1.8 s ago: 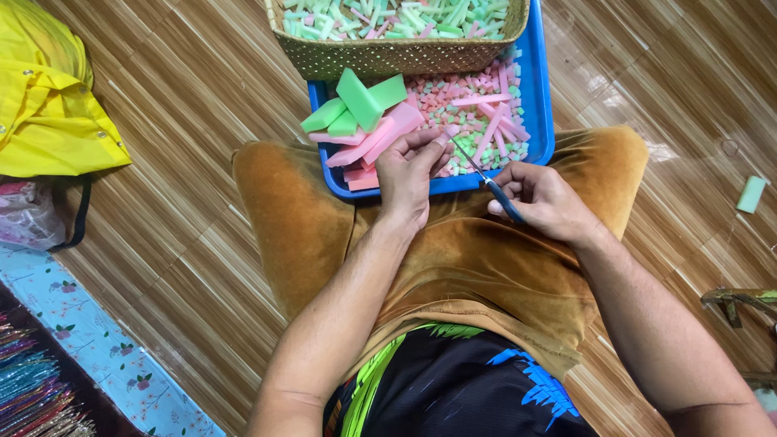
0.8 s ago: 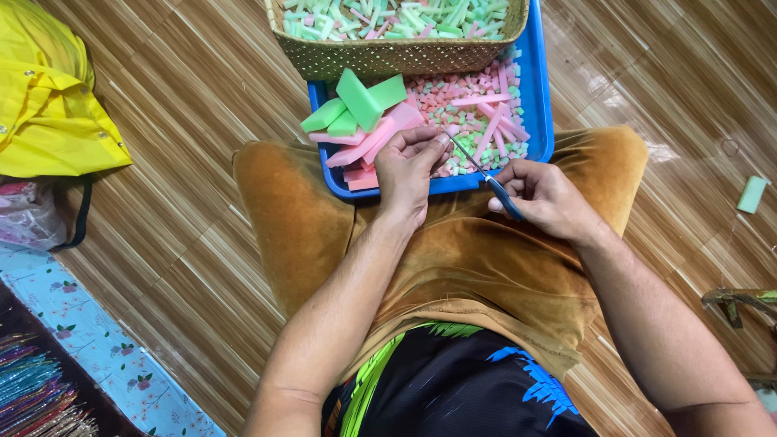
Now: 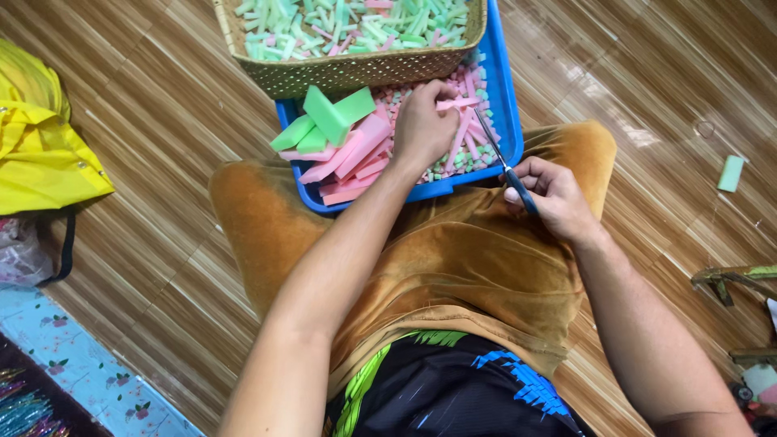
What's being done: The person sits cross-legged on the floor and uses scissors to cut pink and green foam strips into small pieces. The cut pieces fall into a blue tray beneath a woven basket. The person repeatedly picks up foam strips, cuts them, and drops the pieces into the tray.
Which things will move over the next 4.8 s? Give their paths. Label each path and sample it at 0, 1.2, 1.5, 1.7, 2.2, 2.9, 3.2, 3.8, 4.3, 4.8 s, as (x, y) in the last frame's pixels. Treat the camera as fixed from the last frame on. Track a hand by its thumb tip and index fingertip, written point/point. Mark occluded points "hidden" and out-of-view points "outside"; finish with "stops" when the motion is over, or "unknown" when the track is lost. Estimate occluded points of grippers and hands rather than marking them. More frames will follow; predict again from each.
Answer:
blue-handled scissors: (506, 169) (508, 167) (488, 181) (479, 186) (477, 189) (474, 191) (474, 189) (469, 192) (473, 185) (468, 191)
pink foam strip: (456, 103) (449, 103) (428, 137) (422, 157) (421, 164) (418, 163) stops
left hand: (453, 108)/(452, 95) (443, 108)/(446, 99) (426, 138)/(423, 131) (422, 157)/(421, 151) (424, 162)/(422, 156) (419, 159)/(415, 153) stops
right hand: (510, 192)/(509, 180) (509, 190)/(508, 177) (494, 207)/(493, 192) (487, 212)/(488, 201) (486, 214)/(487, 204) (484, 216)/(481, 204) (482, 215)/(483, 205) (476, 217)/(479, 208) (480, 210)/(483, 202) (475, 217)/(480, 210)

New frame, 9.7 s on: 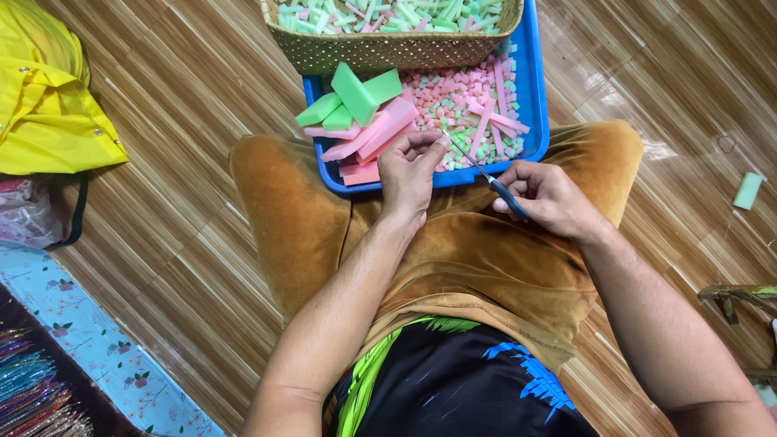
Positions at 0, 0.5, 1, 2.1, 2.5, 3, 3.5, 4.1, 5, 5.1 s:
blue-handled scissors: (489, 178) (534, 168) (552, 159) (513, 177) (511, 178) (506, 180) (505, 176) (502, 182) (509, 174) (513, 172)
pink foam strip: (481, 129) (484, 129) (487, 111) (464, 140) (459, 146) stops
left hand: (446, 141)/(440, 135) (479, 128)/(475, 118) (486, 127)/(479, 123) (460, 146)/(460, 139) (456, 152)/(455, 148) (450, 150)/(451, 147) (452, 151)/(452, 146) (452, 151)/(448, 147) (449, 155)/(447, 151) (447, 158)/(447, 152)
right hand: (497, 204)/(498, 196) (536, 191)/(535, 180) (554, 178)/(546, 169) (521, 202)/(521, 193) (519, 202)/(519, 193) (516, 205)/(514, 195) (513, 202)/(514, 194) (509, 208)/(510, 199) (517, 200)/(518, 190) (519, 197)/(520, 188)

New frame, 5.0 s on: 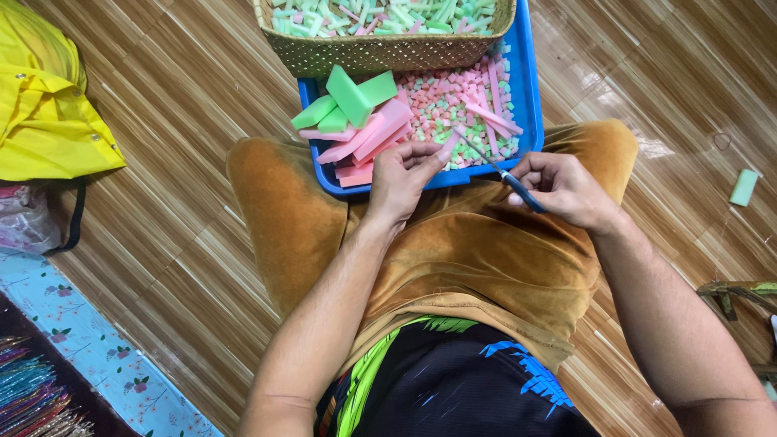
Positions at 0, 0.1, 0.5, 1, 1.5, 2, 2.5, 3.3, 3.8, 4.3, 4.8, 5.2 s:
blue-handled scissors: (504, 174) (507, 171) (504, 175) (502, 172) (497, 180) (504, 170) (494, 177) (491, 178) (494, 174) (489, 181) (489, 180) (498, 172)
right hand: (512, 199)/(512, 190) (514, 196)/(514, 187) (515, 201)/(511, 190) (510, 197)/(511, 189) (506, 204)/(507, 196) (511, 194)/(511, 185) (504, 204)/(504, 194) (500, 205)/(500, 195) (503, 201)/(504, 191) (496, 206)/(496, 196) (498, 206)/(496, 196) (505, 196)/(504, 187)

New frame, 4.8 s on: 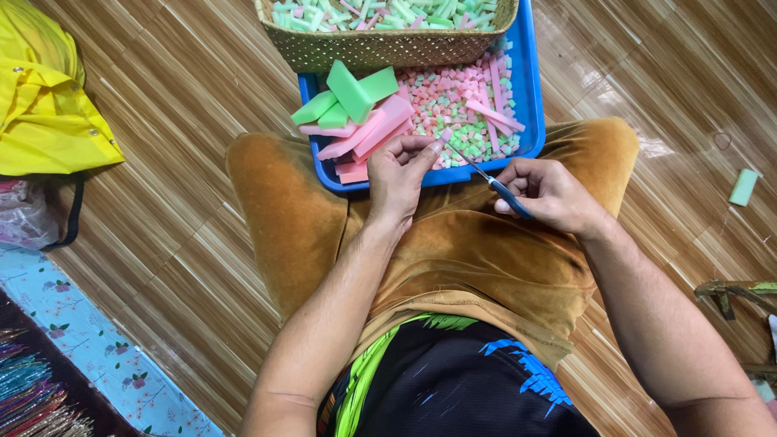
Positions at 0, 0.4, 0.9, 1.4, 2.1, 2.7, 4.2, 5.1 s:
blue-handled scissors: (490, 180) (499, 172) (532, 152) (550, 147) (542, 156) (535, 164) (517, 176) (509, 180)
pink foam strip: (495, 115) (495, 115) (495, 115) (510, 120) (509, 96) (469, 127) (454, 150) (449, 153)
left hand: (437, 147)/(433, 143) (443, 143)/(437, 141) (472, 122)/(464, 117) (501, 121)/(507, 115) (501, 109)/(496, 105) (463, 137)/(465, 134) (444, 163)/(446, 159) (445, 159)/(445, 155)
right hand: (499, 206)/(498, 196) (507, 196)/(505, 187) (535, 176)/(535, 167) (551, 168)/(560, 159) (542, 184)/(545, 178) (542, 191)/(543, 194) (530, 204)/(535, 205) (521, 207)/(527, 209)

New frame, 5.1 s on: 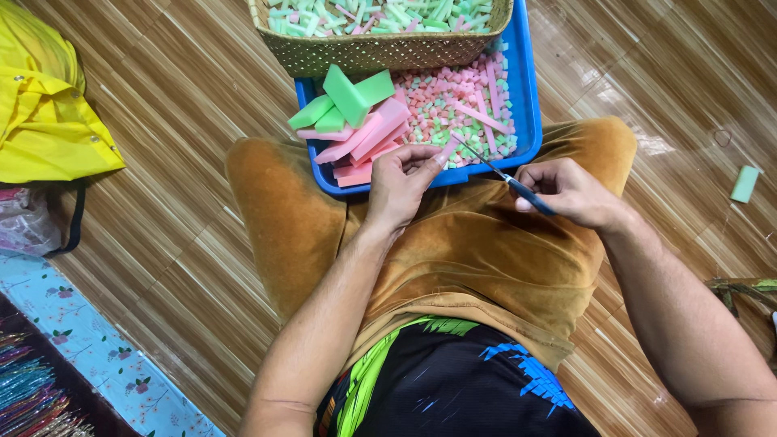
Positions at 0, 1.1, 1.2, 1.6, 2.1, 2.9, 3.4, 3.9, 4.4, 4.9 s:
right hand: (520, 206)/(526, 207) (516, 205)/(524, 208) (515, 206)/(525, 207) (516, 203)/(528, 205) (513, 206)/(524, 208) (514, 207)/(524, 210) (516, 201)/(525, 205) (510, 206)/(521, 208) (515, 201)/(522, 205) (504, 208)/(518, 209)

